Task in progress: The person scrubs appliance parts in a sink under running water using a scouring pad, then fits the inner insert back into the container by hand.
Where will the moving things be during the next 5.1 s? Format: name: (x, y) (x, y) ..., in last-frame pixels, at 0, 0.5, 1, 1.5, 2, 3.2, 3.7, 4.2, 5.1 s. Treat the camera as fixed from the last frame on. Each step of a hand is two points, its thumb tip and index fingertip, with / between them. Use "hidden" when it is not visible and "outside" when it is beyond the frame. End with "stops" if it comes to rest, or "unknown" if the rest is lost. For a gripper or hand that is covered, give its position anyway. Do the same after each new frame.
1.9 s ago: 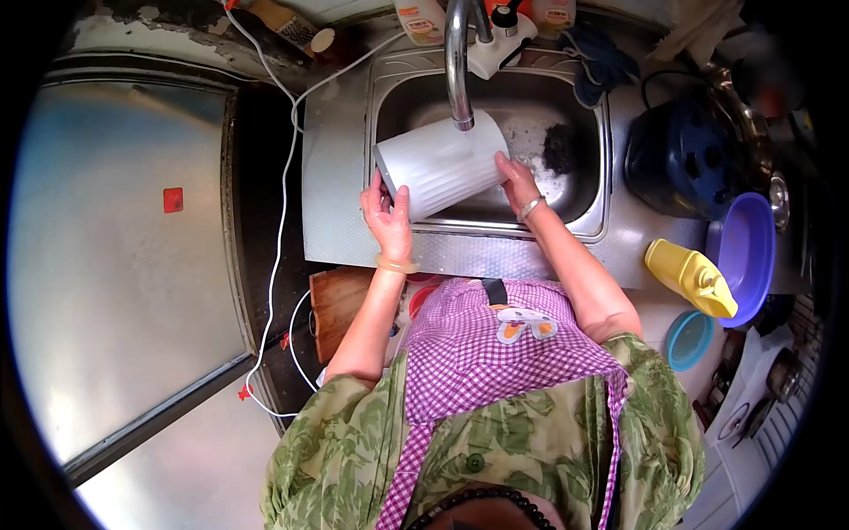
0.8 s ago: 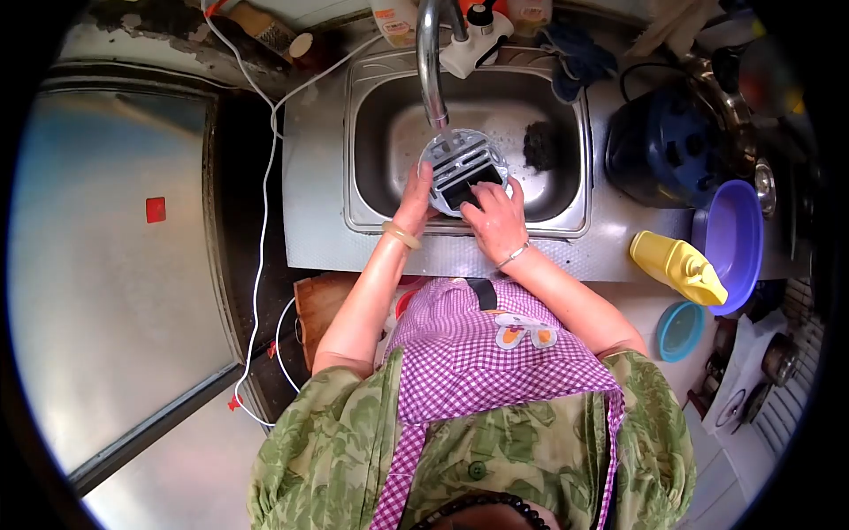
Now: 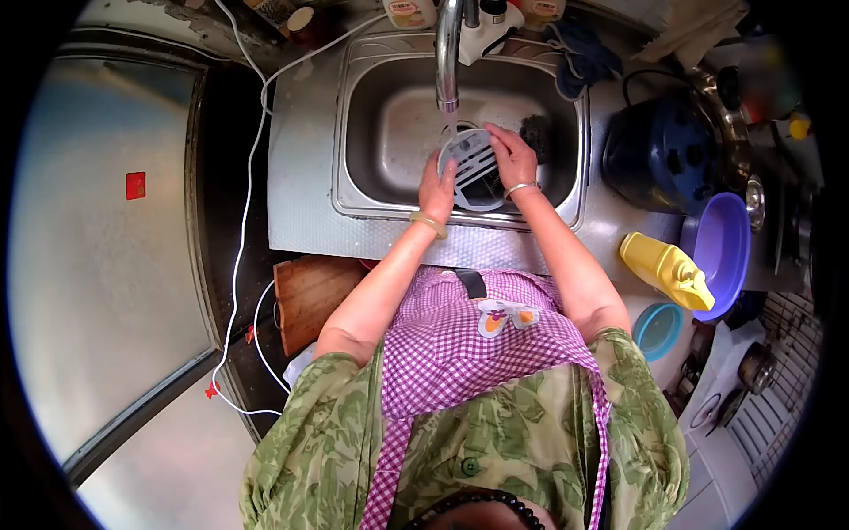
white ribbed knife holder with grey slotted insert: (476, 168) (480, 165) (474, 169) (457, 153) (446, 145) (431, 147) (422, 161) (388, 162) (352, 203)
left hand: (454, 162)/(437, 150) (445, 146)/(443, 144) (428, 157)/(438, 148) (413, 149)/(418, 142) (386, 140)/(393, 149) (375, 156)/(399, 148) (369, 160)/(346, 147) (330, 185)/(336, 158) (280, 234)/(305, 210)
right hand: (484, 144)/(489, 125) (479, 125)/(474, 123) (495, 181)/(510, 144) (477, 160)/(486, 136) (477, 156)/(478, 129) (493, 130)/(493, 116) (493, 123)/(477, 129) (459, 131)/(425, 144) (504, 53)/(506, 44)

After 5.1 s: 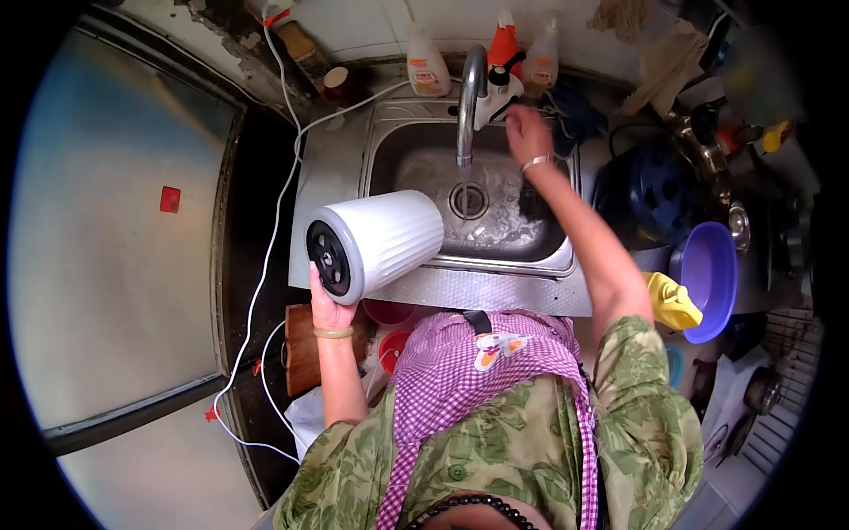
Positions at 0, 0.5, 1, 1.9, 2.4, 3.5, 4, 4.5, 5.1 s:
white ribbed knife holder with grey slotted insert: (375, 244) (374, 251) (379, 251) (393, 236) (436, 224) (507, 185) (520, 200) (519, 182) (521, 187)
chrome gooseneck faucet with white base: (472, 82) (430, 53) (424, 46) (419, 53) (425, 45) stops
left hand: (310, 263)/(333, 246) (312, 272)/(333, 254) (318, 270)/(340, 253) (337, 253)/(359, 236) (396, 226)/(390, 210) (468, 174)/(454, 154) (481, 187)/(462, 155) (516, 238)/(502, 188) (506, 222)/(470, 153)
right hand: (507, 119)/(508, 111) (469, 107)/(465, 110) (501, 78)/(510, 64) (487, 78)/(501, 80) (461, 206)/(459, 169) (541, 166)/(537, 139) (560, 184)/(559, 144) (607, 178)/(549, 174) (560, 228)/(564, 164)

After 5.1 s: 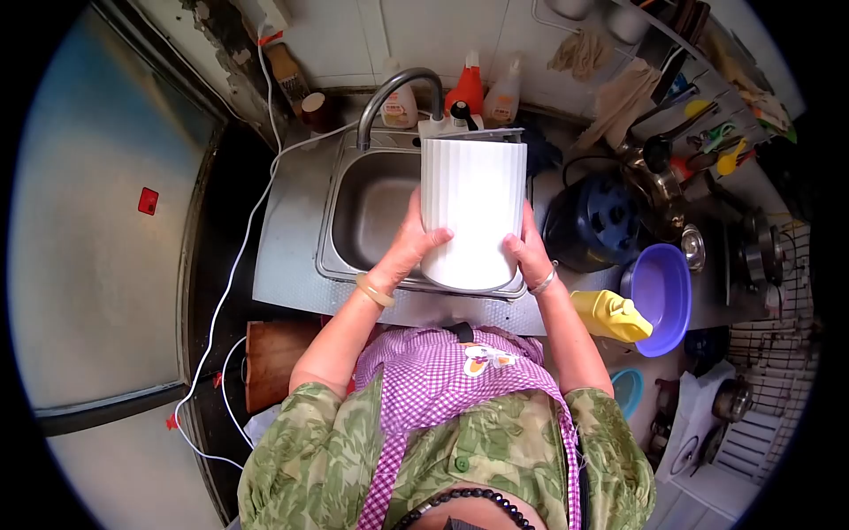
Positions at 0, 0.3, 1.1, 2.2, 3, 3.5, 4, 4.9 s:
white ribbed knife holder with grey slotted insert: (472, 209) (480, 204) (428, 256) (377, 301) (394, 302) (411, 269) (467, 201) (480, 195)
left hand: (457, 238)/(429, 179) (456, 287)/(419, 183) (420, 320)/(394, 244) (343, 300)/(339, 282) (375, 302)/(365, 275) (378, 253)/(376, 242) (324, 266)/(333, 254) (353, 183)/(390, 146)
right hand: (506, 244)/(514, 191) (546, 244)/(512, 196) (459, 238)/(455, 219) (406, 275)/(399, 252) (410, 306)/(400, 286) (426, 311)/(389, 255) (524, 214)/(487, 205) (516, 202)/(478, 191)

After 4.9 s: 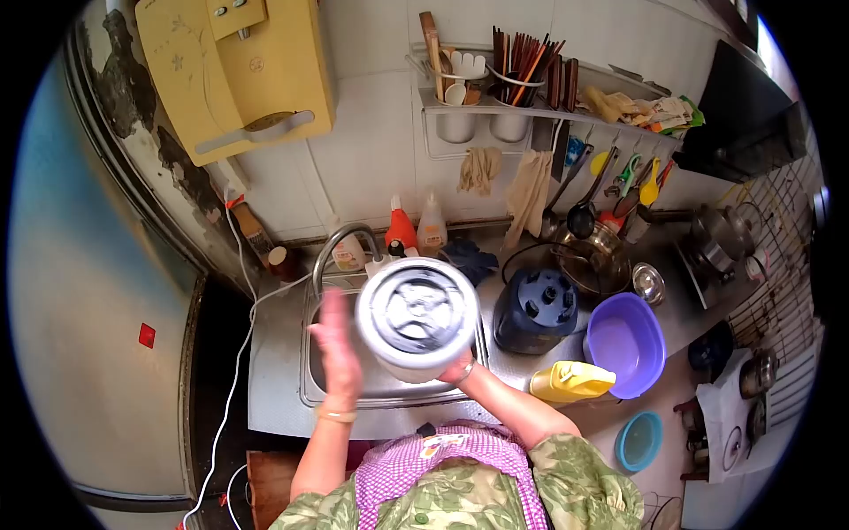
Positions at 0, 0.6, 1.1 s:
white ribbed knife holder with grey slotted insert: (417, 318) (414, 337) (383, 373)
left hand: (308, 328)/(334, 296) (319, 345)/(330, 326) (404, 415)/(369, 360)
right hand: (447, 317)/(415, 315) (454, 331)/(449, 301) (388, 409)/(375, 367)

